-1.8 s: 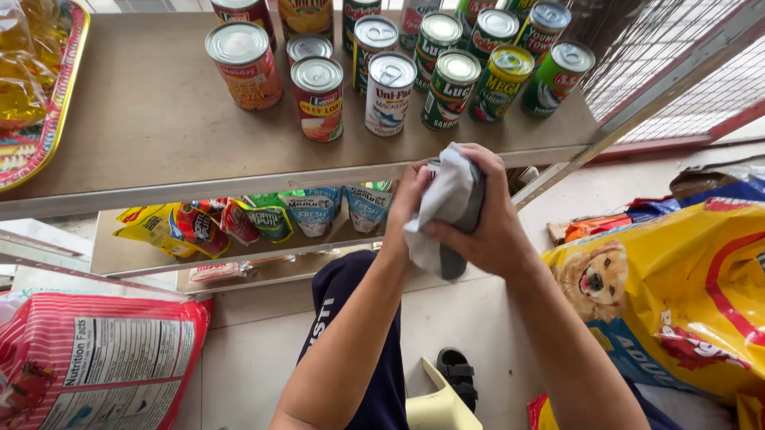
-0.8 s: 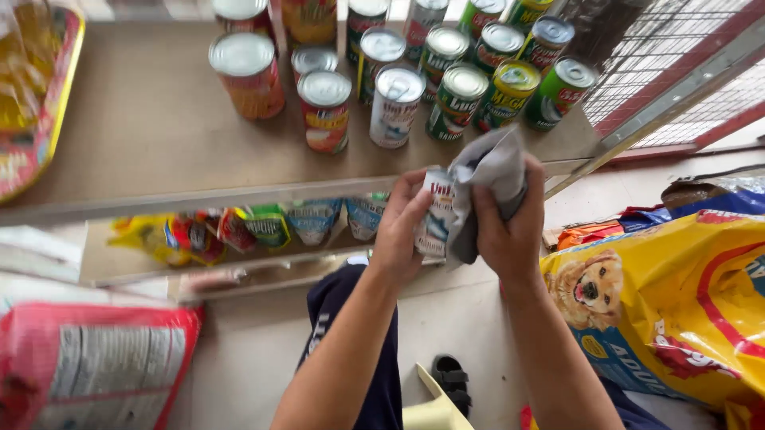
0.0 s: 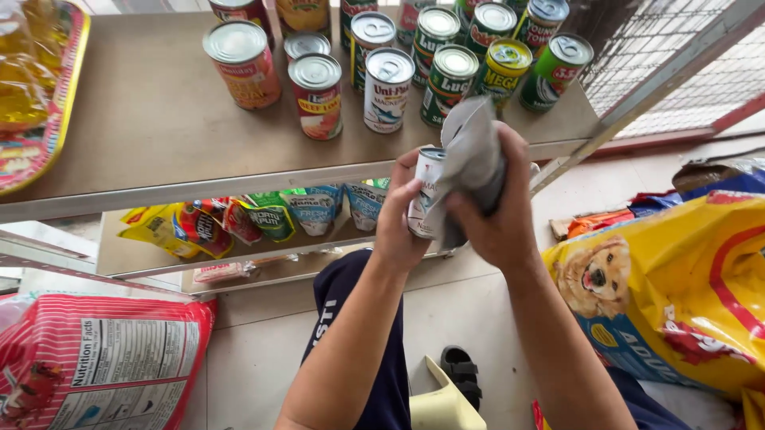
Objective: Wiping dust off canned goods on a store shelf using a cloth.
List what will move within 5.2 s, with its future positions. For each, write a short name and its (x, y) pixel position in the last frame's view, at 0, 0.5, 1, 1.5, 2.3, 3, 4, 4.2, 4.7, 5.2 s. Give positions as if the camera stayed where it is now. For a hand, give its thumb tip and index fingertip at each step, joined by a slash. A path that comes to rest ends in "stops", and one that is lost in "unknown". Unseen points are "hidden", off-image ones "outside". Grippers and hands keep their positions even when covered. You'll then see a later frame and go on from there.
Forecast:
white Uni-Pak mackerel can: (426, 193) (427, 216) (448, 208) (442, 193) (450, 199) (448, 201) (435, 193) (431, 197) (425, 187) (420, 179)
grey cleaning cloth: (471, 165) (462, 190) (520, 172) (479, 184) (508, 173) (508, 168) (470, 193) (473, 188) (444, 193) (450, 204)
left hand: (412, 181)/(420, 151) (427, 189)/(433, 158) (429, 193)/(437, 165) (427, 185)/(433, 160) (444, 200)/(447, 165) (436, 190)/(451, 167) (430, 189)/(443, 161) (425, 185)/(440, 159) (418, 186)/(434, 163) (406, 177)/(418, 161)
right hand: (435, 202)/(485, 128) (447, 198)/(487, 148) (493, 166)/(534, 148) (456, 196)/(481, 163) (481, 178)/(516, 154) (476, 174)/(516, 147) (450, 205)/(484, 155) (449, 197)/(490, 150) (425, 208)/(476, 151) (439, 198)/(470, 166)

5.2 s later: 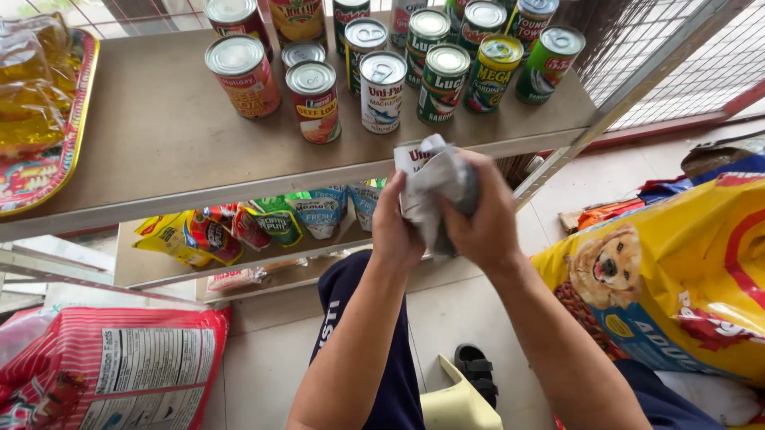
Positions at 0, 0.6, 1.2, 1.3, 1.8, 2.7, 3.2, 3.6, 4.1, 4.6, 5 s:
white Uni-Pak mackerel can: (411, 170) (429, 198) (442, 193) (426, 208) (420, 179) (417, 179) (438, 201) (433, 199) (435, 144) (440, 171) (408, 160)
grey cleaning cloth: (440, 193) (532, 151) (493, 159) (455, 194) (441, 197) (474, 162) (524, 163) (497, 164) (466, 161) (548, 125) (442, 177)
left hand: (396, 168)/(409, 151) (398, 176)/(440, 167) (418, 180)/(442, 171) (418, 183)/(437, 170) (403, 177)/(427, 167) (402, 171)/(411, 149) (402, 180)/(431, 167) (407, 192)/(422, 157) (406, 138)/(445, 136) (393, 139)/(441, 144) (414, 183)/(415, 146)
right hand: (429, 188)/(458, 153) (503, 163)/(560, 139) (449, 192)/(495, 141) (442, 194)/(461, 162) (428, 213)/(461, 145) (458, 175)/(488, 139) (483, 175)/(527, 150) (466, 176)/(503, 150) (444, 191)/(490, 99) (543, 153)/(556, 118) (430, 218)/(457, 129)

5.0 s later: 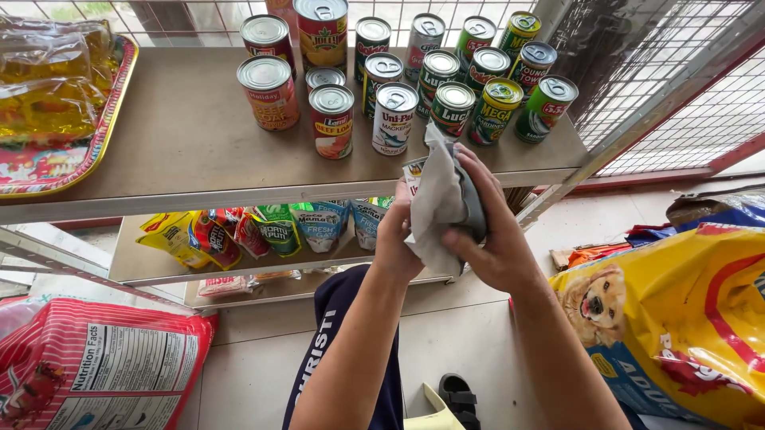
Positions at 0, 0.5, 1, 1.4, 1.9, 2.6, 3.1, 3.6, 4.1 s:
white Uni-Pak mackerel can: (415, 185) (417, 182) (443, 201) (447, 193) (440, 180) (444, 194) (434, 193) (439, 209) (454, 218)
grey cleaning cloth: (445, 201) (448, 200) (511, 177) (506, 173) (470, 201) (475, 202) (456, 215) (488, 204) (513, 198)
left hand: (419, 206)/(421, 174) (407, 195)/(415, 165) (428, 200)/(434, 169) (425, 191)/(433, 164) (423, 194)/(432, 168) (434, 203)/(430, 177) (413, 196)/(428, 169) (413, 198)/(436, 182) (457, 228)/(457, 183)
right hand: (433, 236)/(460, 160) (423, 245)/(458, 165) (482, 218)/(483, 192) (472, 213)/(491, 175) (441, 215)/(481, 168) (450, 222)/(477, 178) (442, 230)/(466, 160) (459, 210)/(485, 178) (458, 209)/(480, 186)

